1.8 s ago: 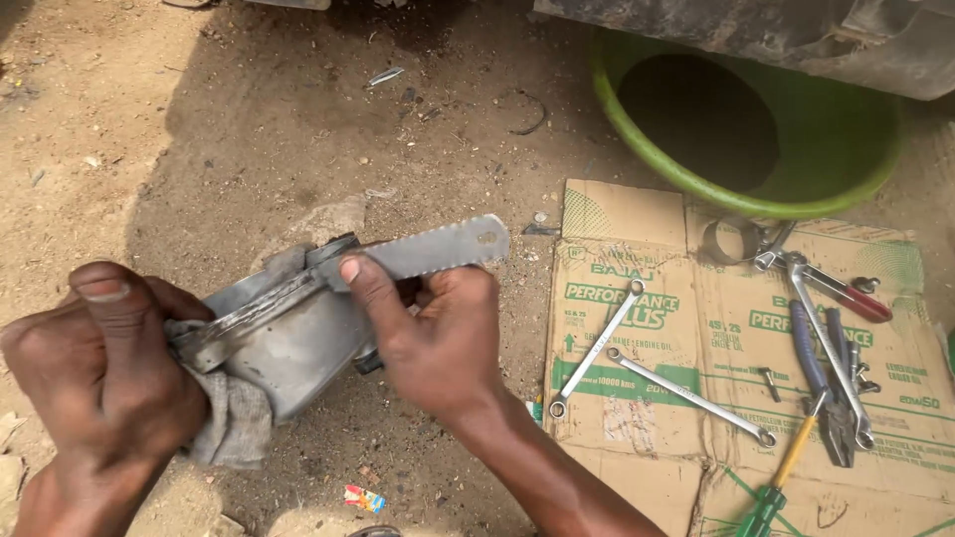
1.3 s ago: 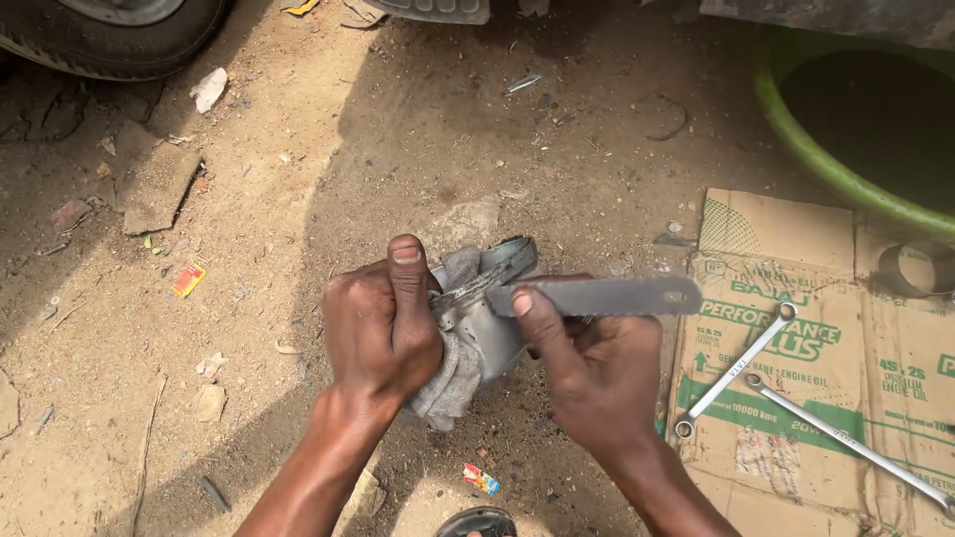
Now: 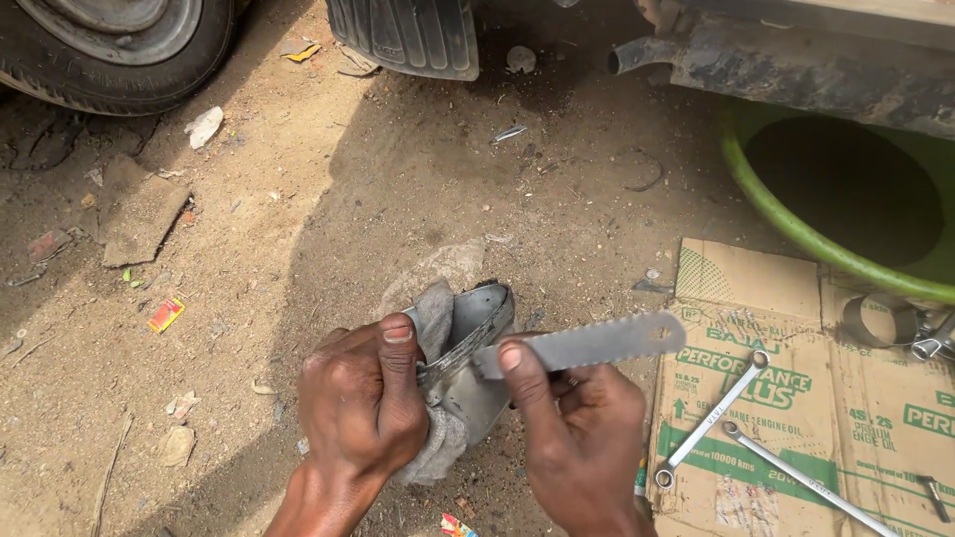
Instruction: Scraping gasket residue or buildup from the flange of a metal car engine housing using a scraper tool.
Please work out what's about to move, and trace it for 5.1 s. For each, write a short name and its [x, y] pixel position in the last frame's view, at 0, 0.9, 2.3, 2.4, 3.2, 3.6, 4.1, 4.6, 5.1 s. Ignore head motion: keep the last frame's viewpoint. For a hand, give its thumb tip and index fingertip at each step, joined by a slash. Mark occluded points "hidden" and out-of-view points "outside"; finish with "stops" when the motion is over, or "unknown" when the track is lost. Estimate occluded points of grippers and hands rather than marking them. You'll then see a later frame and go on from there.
grey metal engine housing: [470, 365] [469, 367] [475, 353] [467, 354] [471, 380] [479, 393] [468, 394] [463, 397] [469, 390]
broken hacksaw blade: [582, 346] [574, 374] [549, 410] [564, 387] [582, 382] [564, 364] [555, 357] [556, 371] [557, 363]
grey cloth rag: [436, 433] [444, 438] [444, 446] [447, 443] [455, 452] [449, 456] [438, 456] [437, 459] [444, 456]
left hand: [398, 313]/[411, 372] [402, 313]/[415, 389] [408, 324]/[413, 389] [405, 323]/[412, 392] [420, 336]/[418, 397] [423, 341]/[420, 403] [428, 337]/[413, 398] [427, 338]/[416, 401] [418, 338]/[415, 399]
right hand: [496, 365]/[489, 359] [485, 374]/[484, 360] [475, 388]/[474, 379] [478, 389]/[476, 381] [501, 376]/[496, 365] [503, 374]/[495, 370] [506, 365]/[499, 363] [496, 373]/[489, 371] [488, 370]/[474, 377]

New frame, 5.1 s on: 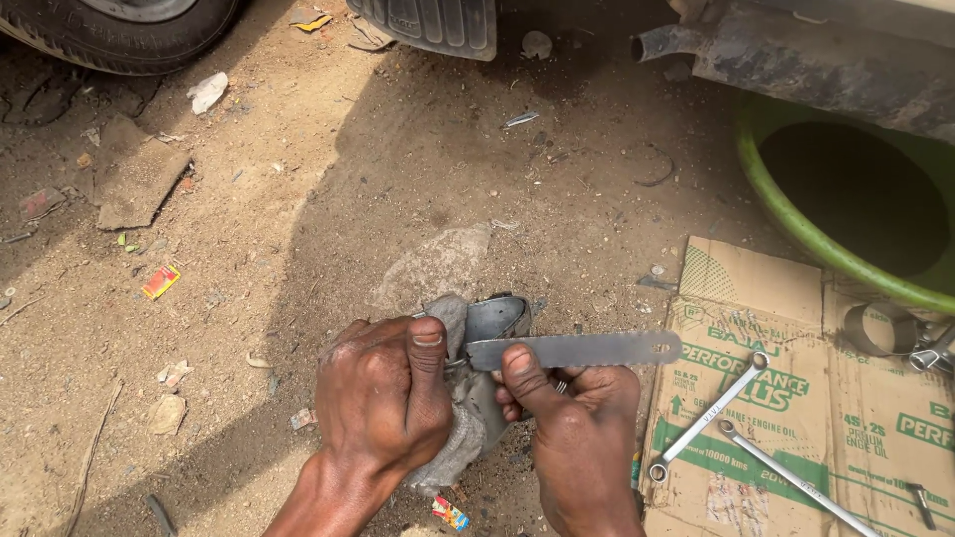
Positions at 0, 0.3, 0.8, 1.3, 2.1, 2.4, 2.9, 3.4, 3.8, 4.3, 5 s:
grey metal engine housing: [485, 373] [481, 377] [474, 352] [477, 359] [464, 335] [498, 478] [492, 405] [488, 382] [485, 387] [450, 372] [472, 374]
broken hacksaw blade: [575, 351] [588, 348] [579, 365] [602, 392] [580, 340] [532, 308] [541, 293] [565, 277] [655, 286] [627, 295] [588, 308]
grey cloth rag: [458, 437] [454, 440] [462, 441] [435, 430] [457, 431] [479, 482] [498, 448] [508, 433] [445, 453] [399, 428] [421, 425]
left hand: [437, 316]/[428, 378] [433, 322]/[423, 385] [444, 324]/[438, 369] [391, 297]/[417, 361] [395, 288]/[418, 383] [451, 332]/[467, 405] [446, 348]/[452, 408] [428, 367]/[441, 404] [368, 334]/[404, 351] [300, 296]/[384, 370] [365, 300]/[408, 373]
right hand: [505, 354]/[489, 360] [509, 357]/[497, 366] [500, 368]/[498, 374] [519, 399]/[519, 401] [493, 354]/[491, 353] [491, 283]/[498, 280] [502, 284]/[506, 280] [519, 276]/[521, 271] [594, 284]/[596, 291] [531, 398]/[539, 389] [523, 322]/[515, 322]

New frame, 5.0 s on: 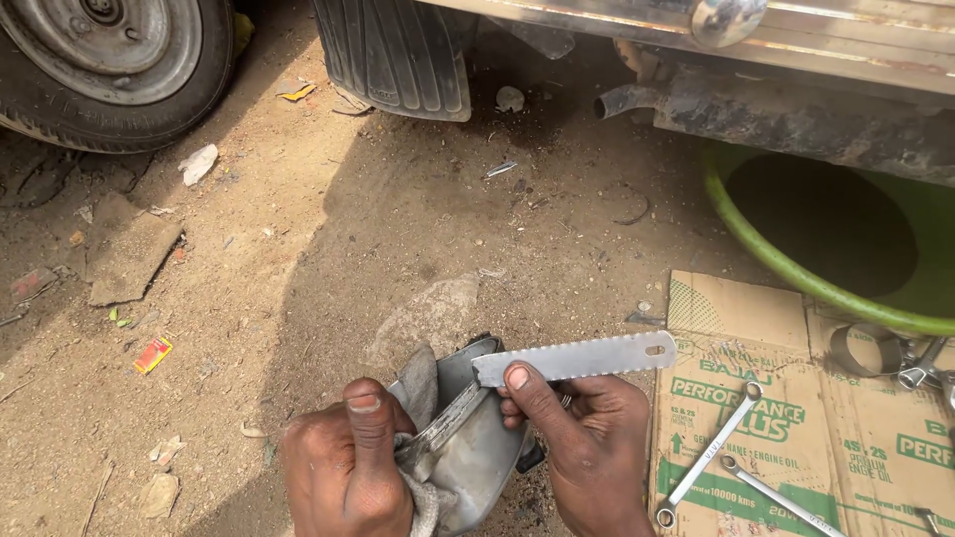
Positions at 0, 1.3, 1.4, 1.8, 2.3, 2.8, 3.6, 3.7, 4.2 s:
grey metal engine housing: [467, 436] [469, 458] [469, 458] [470, 460] [459, 435] [433, 431] [460, 410] [455, 412] [459, 405]
broken hacksaw blade: [575, 359] [578, 386] [579, 386] [580, 384] [573, 434] [561, 390] [617, 373] [610, 391] [579, 407]
grey cloth rag: [419, 492] [420, 513] [421, 513] [419, 513] [400, 495] [367, 481] [379, 480] [371, 483] [371, 478]
left hand: [360, 374]/[405, 438] [369, 376]/[411, 445] [371, 377]/[411, 444] [371, 378]/[409, 452] [317, 364]/[390, 436] [285, 353]/[367, 424] [296, 347]/[384, 414] [276, 340]/[375, 409] [268, 341]/[375, 401]
right hand: [513, 378]/[506, 377] [519, 401]/[517, 391] [519, 402]/[517, 392] [533, 399]/[530, 393] [552, 463]/[543, 448] [510, 442]/[518, 418] [582, 417]/[576, 400] [570, 423]/[563, 406] [542, 401]/[536, 422]

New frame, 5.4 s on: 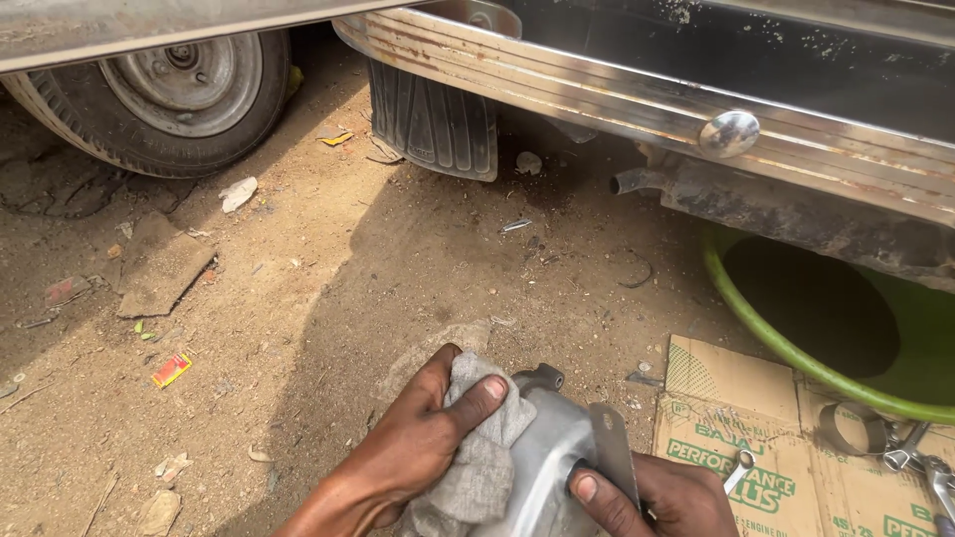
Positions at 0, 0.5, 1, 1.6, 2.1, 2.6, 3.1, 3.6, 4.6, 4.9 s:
grey metal engine housing: [534, 455] [540, 435] [537, 429] [533, 421] [515, 476] [508, 459] [527, 470] [513, 461] [519, 450] [509, 442]
broken hacksaw blade: [615, 459] [616, 463] [627, 487] [545, 500] [782, 436] [671, 469] [597, 410] [598, 411] [615, 398] [615, 387]
grey cloth rag: [477, 452] [477, 441] [453, 442] [485, 425] [482, 469] [457, 466] [482, 470] [458, 457] [469, 450] [460, 444]
left hand: [492, 376]/[460, 360] [492, 372]/[465, 345] [482, 451]/[477, 358] [504, 457]/[498, 396] [477, 480]/[498, 464] [439, 475]/[445, 456] [474, 487]/[481, 449] [468, 479]/[470, 433] [456, 473]/[474, 433] [458, 459]/[467, 421]
right hand: [582, 482]/[583, 476] [583, 476]/[586, 453] [585, 480]/[603, 461] [528, 450]/[536, 425] [696, 413]/[673, 417] [609, 459]/[604, 455] [571, 408]/[574, 393] [564, 408]/[568, 393] [562, 408]/[568, 395] [557, 402]/[560, 385]

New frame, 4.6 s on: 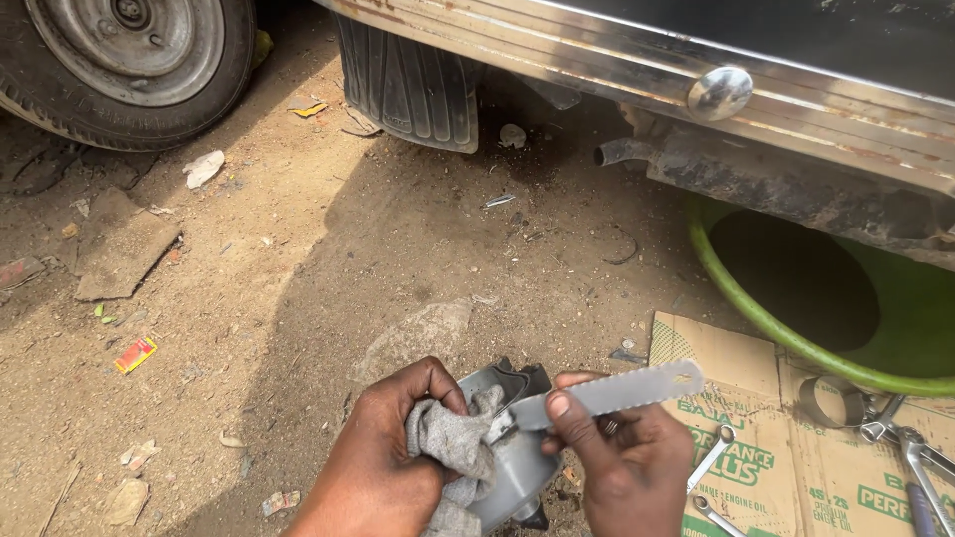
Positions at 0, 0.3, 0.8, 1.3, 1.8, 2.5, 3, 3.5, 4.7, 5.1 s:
grey metal engine housing: [504, 450] [494, 443] [493, 435] [487, 435] [485, 439] [487, 447] [490, 456] [477, 461] [463, 506] [494, 467]
broken hacksaw blade: [604, 395] [604, 384] [618, 394] [600, 393] [598, 399] [605, 405] [605, 399] [566, 425] [628, 448] [589, 453]
grey cloth rag: [452, 450] [441, 446] [434, 444] [438, 445] [434, 448] [431, 463] [437, 468] [429, 460] [414, 503] [446, 496]
left hand: [438, 475]/[457, 433] [440, 460]/[450, 421] [424, 451]/[439, 425] [423, 455]/[439, 423] [416, 463]/[435, 423] [422, 467]/[435, 426] [425, 481]/[440, 442] [446, 453]/[430, 424] [446, 497]/[418, 447] [470, 513]/[477, 465]
right hand: [549, 405]/[555, 392] [544, 400]/[548, 382] [549, 404]/[554, 388] [542, 404]/[544, 391] [534, 412]/[537, 398] [545, 412]/[549, 398] [545, 410]/[543, 396] [529, 422]/[526, 409] [566, 449]/[569, 439] [542, 448]/[545, 440]

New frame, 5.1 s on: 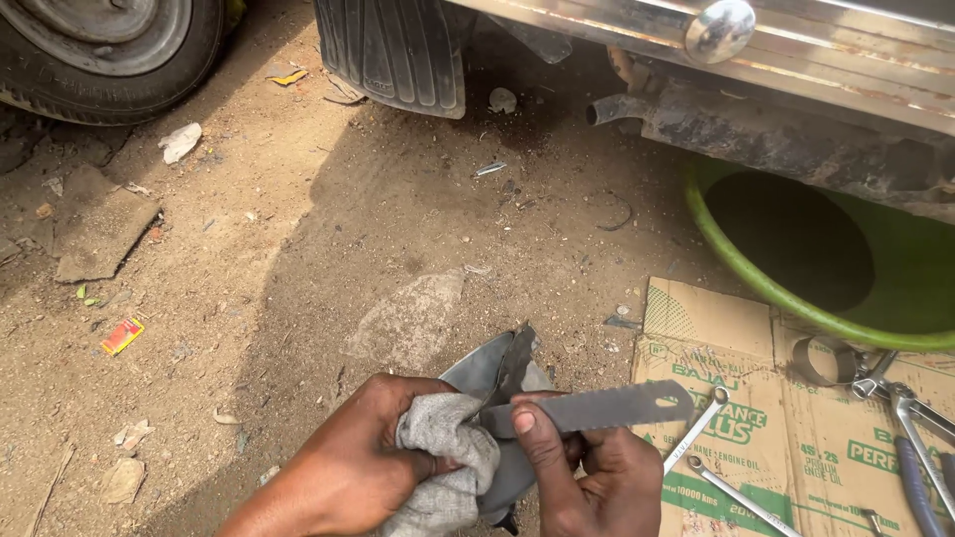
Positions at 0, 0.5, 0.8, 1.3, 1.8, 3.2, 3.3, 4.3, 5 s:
grey metal engine housing: [492, 425] [514, 438] [518, 424] [516, 422] [514, 430] [485, 406] [490, 403] [485, 411] [480, 426]
broken hacksaw blade: [588, 409] [611, 376] [603, 369] [608, 376] [618, 363] [586, 372] [583, 398] [590, 385] [577, 422]
grey cloth rag: [445, 455] [459, 453] [468, 444] [466, 444] [460, 440] [444, 435] [444, 435] [435, 434] [426, 432]
left hand: [470, 470]/[475, 424] [480, 479]/[503, 427] [488, 466]/[506, 417] [490, 461]/[499, 416] [482, 442]/[492, 418] [460, 437]/[479, 391] [451, 443]/[478, 394] [454, 435]/[468, 393] [446, 422]/[453, 385]
right hand: [541, 405]/[543, 397] [557, 381]/[558, 384] [546, 390]/[549, 386] [551, 397]/[552, 395] [545, 387]/[544, 386] [524, 389]/[530, 383] [533, 384]/[539, 378] [529, 398]/[527, 396] [519, 410]/[522, 400]

